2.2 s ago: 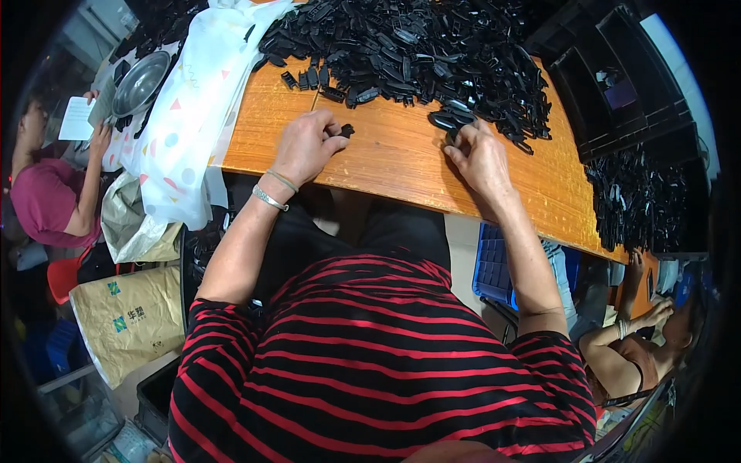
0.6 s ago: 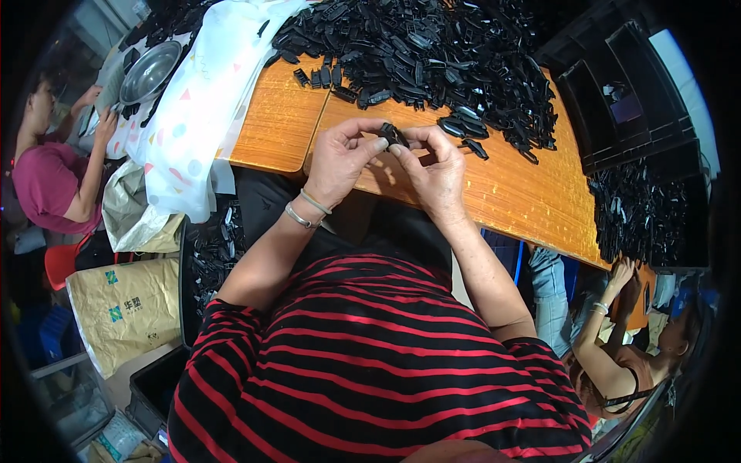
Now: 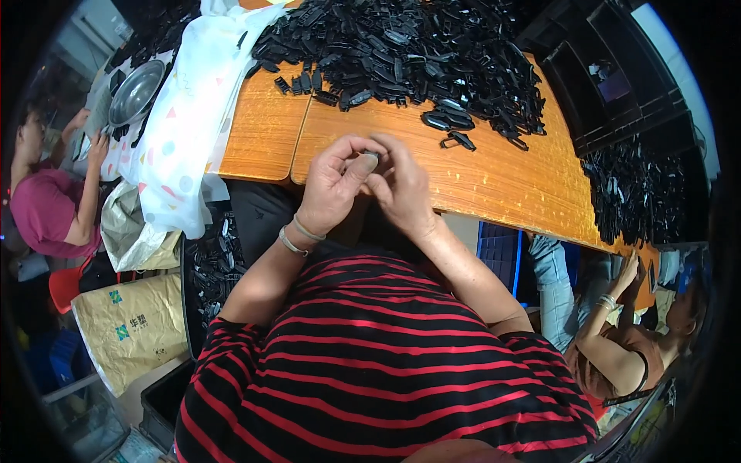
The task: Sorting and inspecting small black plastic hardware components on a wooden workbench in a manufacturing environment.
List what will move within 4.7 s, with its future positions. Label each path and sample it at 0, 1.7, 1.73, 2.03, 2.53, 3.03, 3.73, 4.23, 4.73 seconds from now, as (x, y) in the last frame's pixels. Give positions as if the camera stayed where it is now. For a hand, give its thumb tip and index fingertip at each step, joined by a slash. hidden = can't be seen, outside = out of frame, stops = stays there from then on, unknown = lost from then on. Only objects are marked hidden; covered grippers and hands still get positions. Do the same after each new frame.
black plastic loop frame: hidden (408, 160) (407, 160) (410, 162) (414, 163) (417, 159) (423, 149) (404, 118) (394, 131)
black plastic clip body: hidden hidden hidden hidden hidden (372, 104) (385, 112) (388, 118) (382, 124)
left hand: (374, 156)/(382, 152) (367, 96)/(361, 93) (367, 95)/(361, 92) (364, 95)/(359, 90) (368, 111)/(365, 106) (371, 109)/(366, 104) (384, 117)/(380, 103) (384, 124)/(385, 109) (383, 137)/(383, 118)
right hand: (365, 174)/(379, 134) (420, 170)/(426, 159) (420, 169)/(425, 158) (428, 158)/(424, 150) (404, 167)/(415, 160) (428, 174)/(427, 165) (422, 156)/(429, 147) (402, 130)/(408, 117) (393, 140)/(399, 127)

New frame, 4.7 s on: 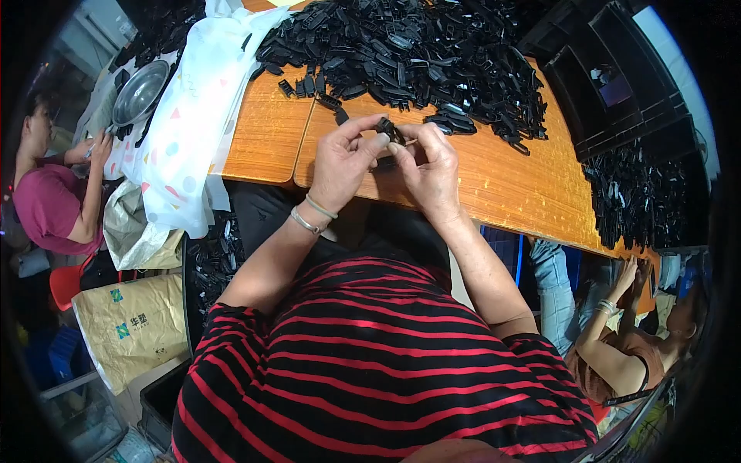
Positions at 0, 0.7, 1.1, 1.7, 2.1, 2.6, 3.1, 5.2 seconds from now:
black plastic loop frame: (396, 135) (322, 195) hidden hidden hidden hidden hidden hidden
black plastic clip body: (384, 128) (319, 192) hidden hidden hidden hidden hidden hidden
black plastic loop frame: (414, 138) (414, 138) (410, 140) (411, 139) (395, 145) (395, 146) (377, 163) hidden
black plastic clip body: (384, 163) (384, 163) (384, 163) (384, 139) (379, 137) (384, 139) (373, 159) hidden
black plastic clip body: (342, 117) (342, 117) (342, 117) (342, 117) (342, 117) (342, 117) (342, 117) (369, 132)
left hand: (384, 141)/(385, 122) (319, 171)/(327, 188) (274, 206)/(265, 189) (389, 147)/(387, 139) (380, 144)/(383, 133) (381, 148)/(383, 134) (367, 147)/(383, 152) (364, 131)/(372, 124)
right hand: (395, 144)/(400, 131) (306, 212)/(316, 179) (407, 154)/(405, 136) (415, 141)/(410, 131) (394, 154)/(395, 133) (394, 152)/(396, 139) (370, 172)/(391, 144) (384, 138)/(389, 126)

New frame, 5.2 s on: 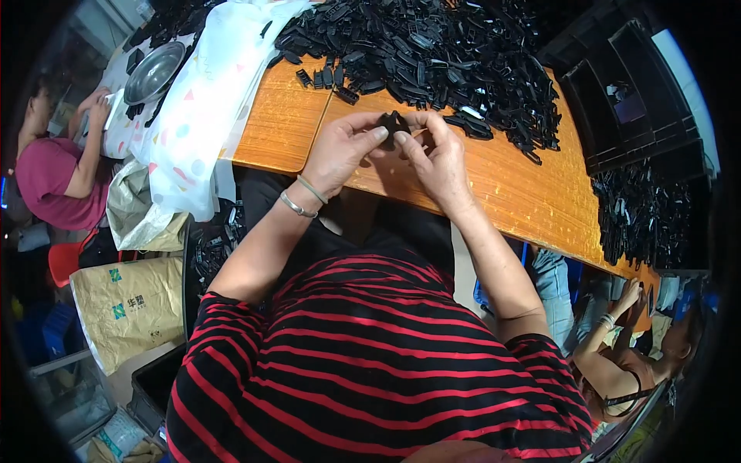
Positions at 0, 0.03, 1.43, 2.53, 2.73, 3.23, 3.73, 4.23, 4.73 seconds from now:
black plastic clip body: (387, 127) (389, 128) (381, 143) hidden hidden hidden hidden hidden hidden
black plastic loop frame: (401, 124) (400, 123) (387, 148) hidden hidden hidden hidden hidden hidden
black plastic loop frame: hidden hidden hidden (451, 131) (444, 135) (424, 132) (406, 120) (415, 120) (408, 127)
black plastic clip body: hidden hidden hidden hidden hidden (388, 116) (398, 134) (398, 122) (396, 122)
left hand: (381, 126)/(389, 120) (384, 127)/(392, 120) (377, 139)/(387, 134) (409, 103)/(421, 87) (407, 102)/(419, 89) (386, 122)/(395, 99) (400, 143)/(400, 120) (398, 130)/(394, 121) (392, 131)/(392, 117)
right hand: (401, 135)/(407, 124) (400, 134)/(406, 122) (378, 161)/(396, 131) (453, 133)/(459, 124) (446, 140)/(454, 132) (425, 140)/(428, 125) (409, 128)/(411, 114) (412, 130)/(418, 116) (404, 137)/(411, 123)

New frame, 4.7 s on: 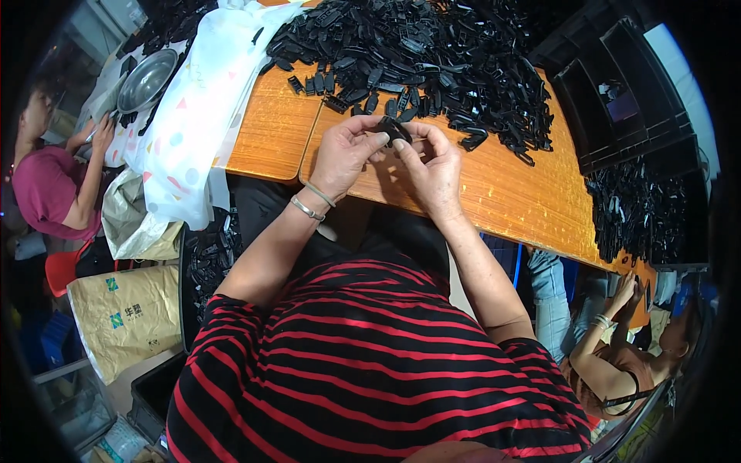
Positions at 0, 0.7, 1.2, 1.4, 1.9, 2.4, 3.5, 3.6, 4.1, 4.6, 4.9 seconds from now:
black plastic loop frame: (399, 132) (386, 157) (330, 179) hidden hidden hidden hidden hidden hidden hidden hidden
black plastic clip body: (388, 127) (381, 151) (328, 176) hidden hidden hidden hidden hidden hidden hidden hidden
black plastic clip body: (357, 110) (357, 110) (357, 110) (357, 110) (357, 122) (358, 129) (385, 137) (389, 139) (390, 137) (389, 148) hidden
black plastic loop frame: (474, 141) (474, 141) (474, 141) (474, 141) (476, 140) (422, 146) (406, 138) (404, 136) (400, 143) (398, 153) hidden
left hand: (383, 137)/(384, 122) (382, 145)/(388, 142) (328, 154)/(334, 174) (246, 189)/(239, 181) (347, 120)/(355, 108) (365, 134)/(362, 125) (382, 138)/(383, 127) (383, 140)/(386, 130) (386, 143)/(386, 129) (388, 152)/(393, 140) (386, 152)/(390, 157)
right hand: (396, 143)/(402, 128) (382, 164)/(395, 144) (351, 188)/(365, 161) (429, 158)/(436, 143) (469, 141)/(478, 136) (419, 140)/(431, 140) (407, 148)/(415, 141) (404, 146)/(411, 138) (396, 151)/(406, 143) (389, 163)/(400, 142) (367, 178)/(382, 149)

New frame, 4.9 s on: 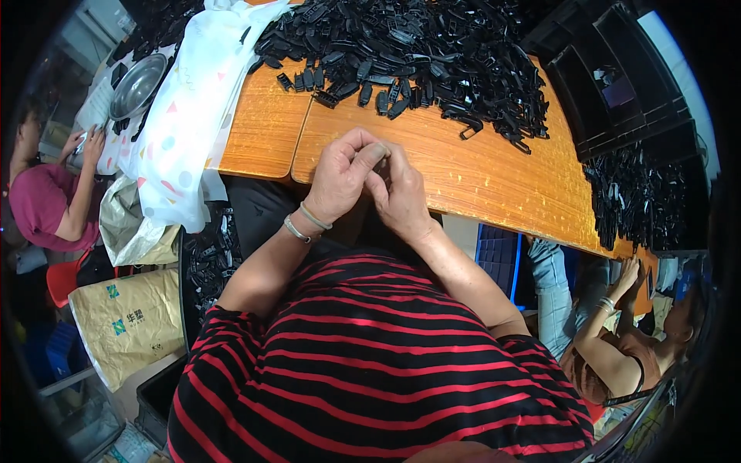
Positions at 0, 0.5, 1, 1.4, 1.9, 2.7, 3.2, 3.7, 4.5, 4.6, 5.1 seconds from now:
black plastic clip body: (365, 95) (365, 95) (372, 98) (378, 100) (373, 108) (387, 120) (377, 152) hidden hidden hidden hidden
black plastic loop frame: (470, 131) (461, 129) (452, 128) (408, 140) (421, 145) (399, 127) (383, 157) hidden hidden hidden hidden
black plastic clip body: (382, 103) (382, 103) (382, 103) (382, 103) (382, 103) (382, 103) (382, 103) (382, 103) (387, 118) (385, 120) (386, 125)
black plastic loop frame: hidden hidden hidden hidden hidden hidden hidden hidden (432, 119) (431, 122) (406, 127)
left hand: (377, 145)/(382, 150) (235, 191)/(232, 185) (371, 90)/(360, 88) (372, 104)/(359, 101) (368, 114)/(366, 101) (384, 130)/(387, 115) (372, 141)/(381, 147) (249, 211)/(241, 209) (378, 116)/(384, 106) (375, 120)/(378, 109) (383, 128)/(384, 117)
right hand: (360, 172)/(373, 142) (444, 146)/(446, 137) (452, 139)/(451, 129) (409, 141)/(412, 136) (420, 152)/(430, 143) (397, 136)/(401, 121) (370, 166)/(389, 132) (385, 148)/(393, 130) (426, 143)/(441, 133) (426, 144)/(437, 132) (405, 138)/(412, 129)

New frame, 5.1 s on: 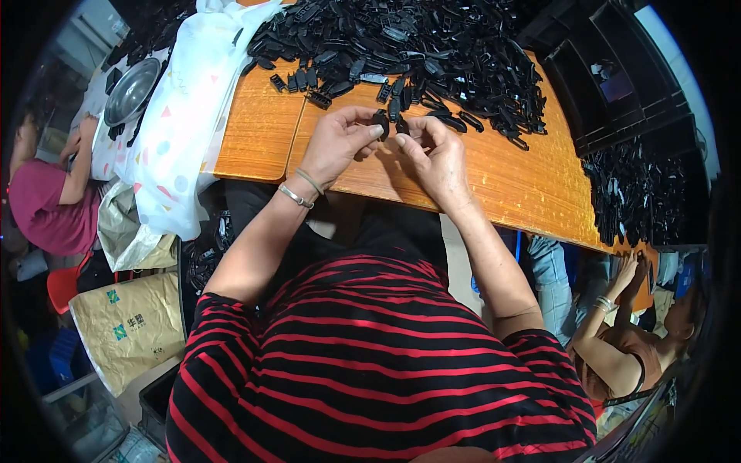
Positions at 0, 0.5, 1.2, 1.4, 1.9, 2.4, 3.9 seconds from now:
black plastic clip body: (381, 125) (385, 123) (363, 164) (324, 175) hidden hidden hidden
black plastic loop frame: (402, 126) (396, 129) (366, 169) (326, 179) hidden hidden hidden
black plastic clip body: (394, 109) (394, 109) (394, 109) (394, 109) (394, 109) (392, 108) (382, 130)
black plastic loop frame: (453, 124) (453, 124) (453, 124) (453, 124) (456, 123) (455, 128) (392, 136)
left hand: (378, 128)/(379, 117) (382, 132)/(383, 118) (360, 138)/(370, 156) (316, 150)/(327, 173) (277, 149)/(273, 143) (380, 98)/(385, 91) (377, 139)/(381, 126)
right hand: (401, 137)/(408, 128) (393, 140)/(398, 125) (345, 176)/(361, 145) (317, 189)/(332, 160) (455, 128)/(462, 118) (451, 134)/(461, 126) (392, 145)/(397, 132)

